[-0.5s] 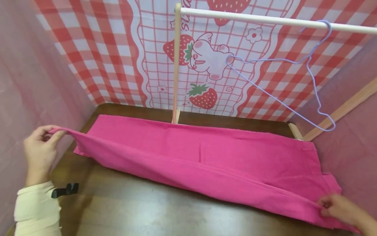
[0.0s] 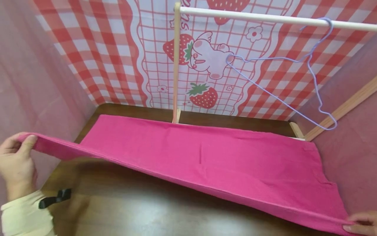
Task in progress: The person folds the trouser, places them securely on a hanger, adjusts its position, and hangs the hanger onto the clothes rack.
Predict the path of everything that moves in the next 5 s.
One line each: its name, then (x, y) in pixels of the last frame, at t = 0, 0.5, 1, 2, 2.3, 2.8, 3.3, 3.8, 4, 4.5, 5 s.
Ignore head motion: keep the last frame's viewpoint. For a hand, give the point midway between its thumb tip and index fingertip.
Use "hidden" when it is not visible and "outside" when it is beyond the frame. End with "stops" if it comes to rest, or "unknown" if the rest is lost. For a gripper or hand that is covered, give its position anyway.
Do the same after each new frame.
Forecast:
pink trousers: (209, 164) (206, 165) (205, 163) (210, 156) (209, 153) stops
left hand: (42, 133) (57, 139) (69, 136) (91, 119) (96, 109) (102, 124) (94, 141) (88, 139) (89, 145) stops

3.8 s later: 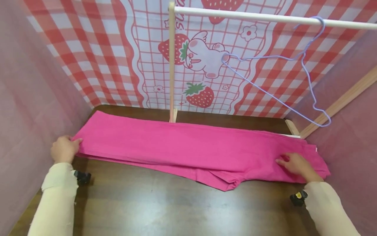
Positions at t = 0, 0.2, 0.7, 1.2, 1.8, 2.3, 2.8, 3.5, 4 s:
right hand: (281, 158) (280, 158) (279, 158) (267, 155) (252, 157) (237, 165) (228, 182) (242, 181) (247, 179)

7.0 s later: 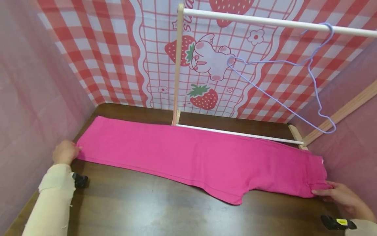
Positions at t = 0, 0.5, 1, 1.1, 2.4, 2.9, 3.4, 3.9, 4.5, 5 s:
right hand: (312, 186) (317, 183) (321, 181) (319, 182) (327, 173) (284, 151) (256, 144) (244, 142) (248, 138) (261, 145)

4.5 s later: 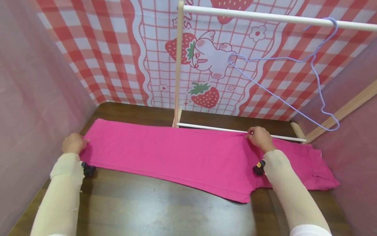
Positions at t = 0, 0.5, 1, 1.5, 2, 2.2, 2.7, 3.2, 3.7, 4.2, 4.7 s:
left hand: (91, 139) (90, 140) (88, 144) (85, 146) stops
right hand: (250, 136) (263, 143) (286, 157) (293, 161) unknown

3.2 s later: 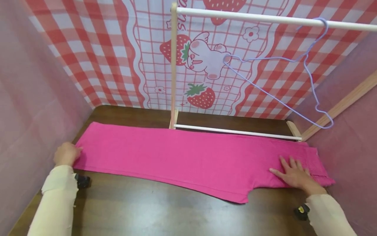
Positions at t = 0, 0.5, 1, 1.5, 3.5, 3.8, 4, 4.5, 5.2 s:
left hand: (82, 150) (81, 150) (82, 150) (82, 150) (83, 148) (87, 144) (91, 140) (101, 134) (123, 135)
right hand: (278, 164) (265, 165) (284, 164) (260, 159) (265, 162) stops

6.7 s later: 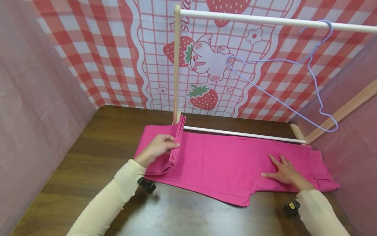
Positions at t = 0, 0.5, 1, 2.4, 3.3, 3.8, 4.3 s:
left hand: (182, 144) (191, 141) (204, 148) (203, 149) (204, 149) (206, 151) (208, 153)
right hand: (268, 164) (268, 164) (268, 164) (268, 164) (236, 149) (218, 144) (205, 147)

